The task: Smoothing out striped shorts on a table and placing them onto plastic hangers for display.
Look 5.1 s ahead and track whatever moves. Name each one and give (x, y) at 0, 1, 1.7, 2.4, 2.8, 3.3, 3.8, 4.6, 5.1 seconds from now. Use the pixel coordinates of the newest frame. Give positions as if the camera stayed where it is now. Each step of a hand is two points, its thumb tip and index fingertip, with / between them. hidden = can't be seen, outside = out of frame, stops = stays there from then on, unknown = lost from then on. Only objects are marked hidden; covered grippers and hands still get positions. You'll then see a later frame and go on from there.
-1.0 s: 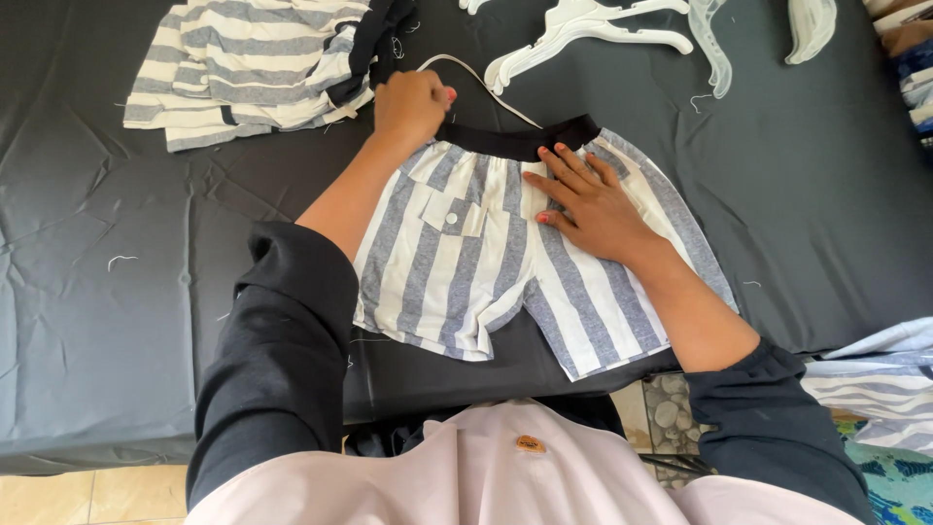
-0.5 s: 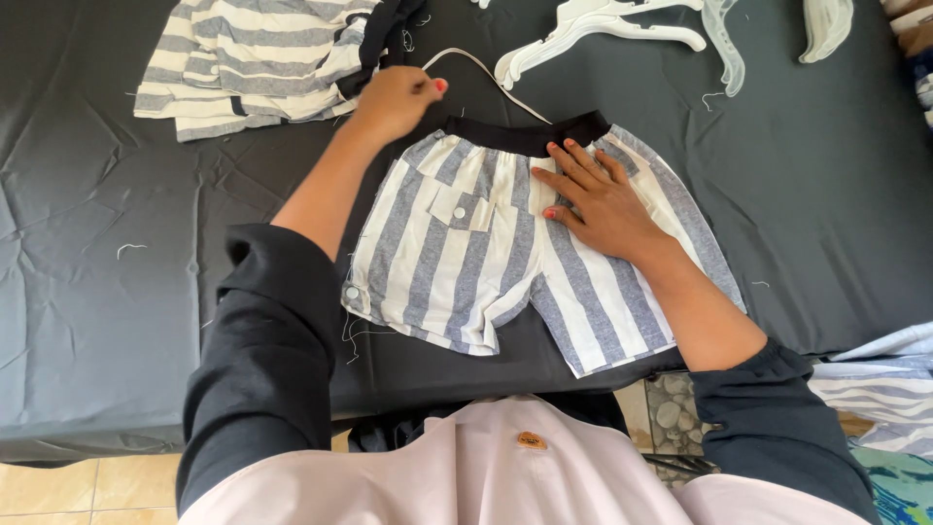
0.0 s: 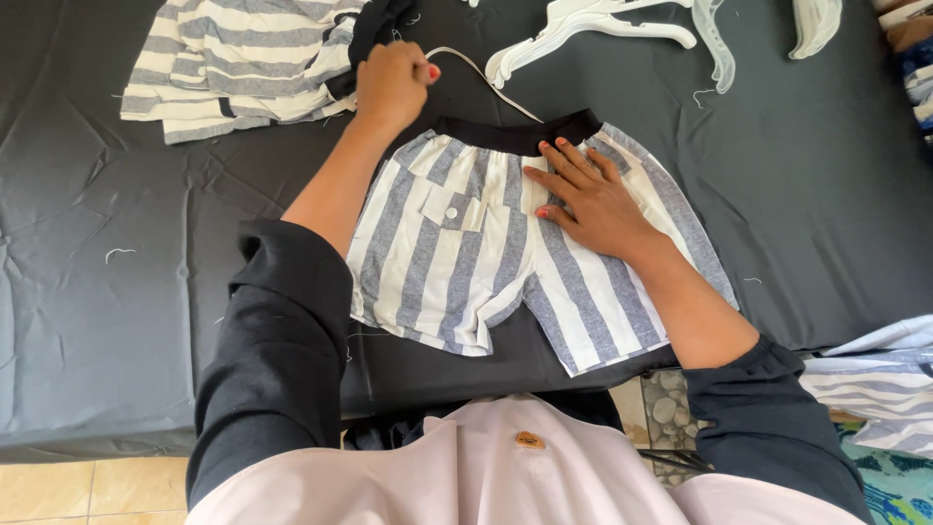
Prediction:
gray and white striped shorts: (528, 241) (529, 223) (532, 186) (525, 187) stops
long loose white thread: (359, 335) (359, 335) (359, 335) (359, 335) (359, 283) (124, 265) (151, 283) stops
left hand: (404, 77)/(419, 87) (457, 200)/(466, 156) (441, 227)/(463, 195) (370, 289)/(327, 237) (328, 280)/(337, 285) (46, 281)/(18, 261) (230, 227)/(263, 182) (402, 241)/(364, 194) (464, 239)/(468, 196)
right hand: (543, 208)/(527, 170) (532, 198)/(542, 149) (497, 308)/(475, 265) (517, 200)/(513, 153) stops

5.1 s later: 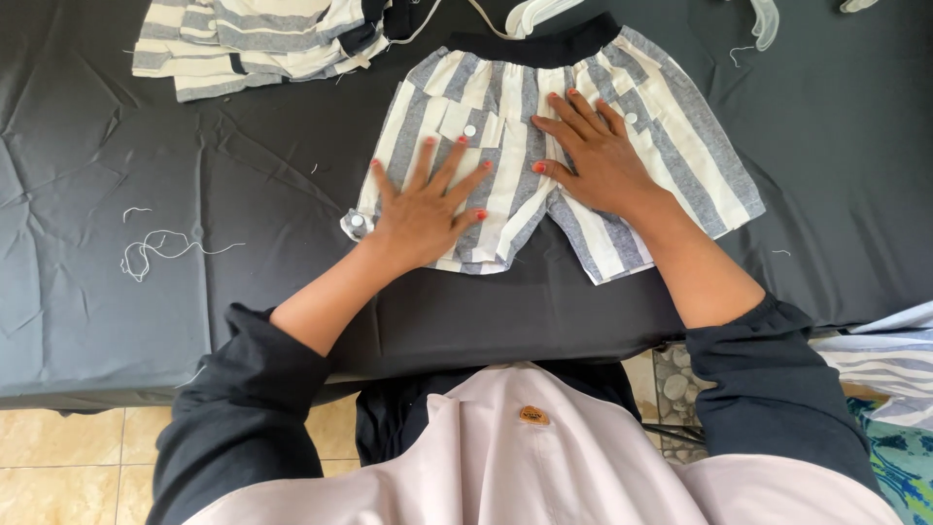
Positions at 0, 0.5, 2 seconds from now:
left hand: (481, 209)/(486, 164) (488, 217)/(492, 158) (505, 223)/(510, 155)
right hand: (539, 164)/(535, 118) (540, 163)/(533, 118) (597, 144)/(605, 89)

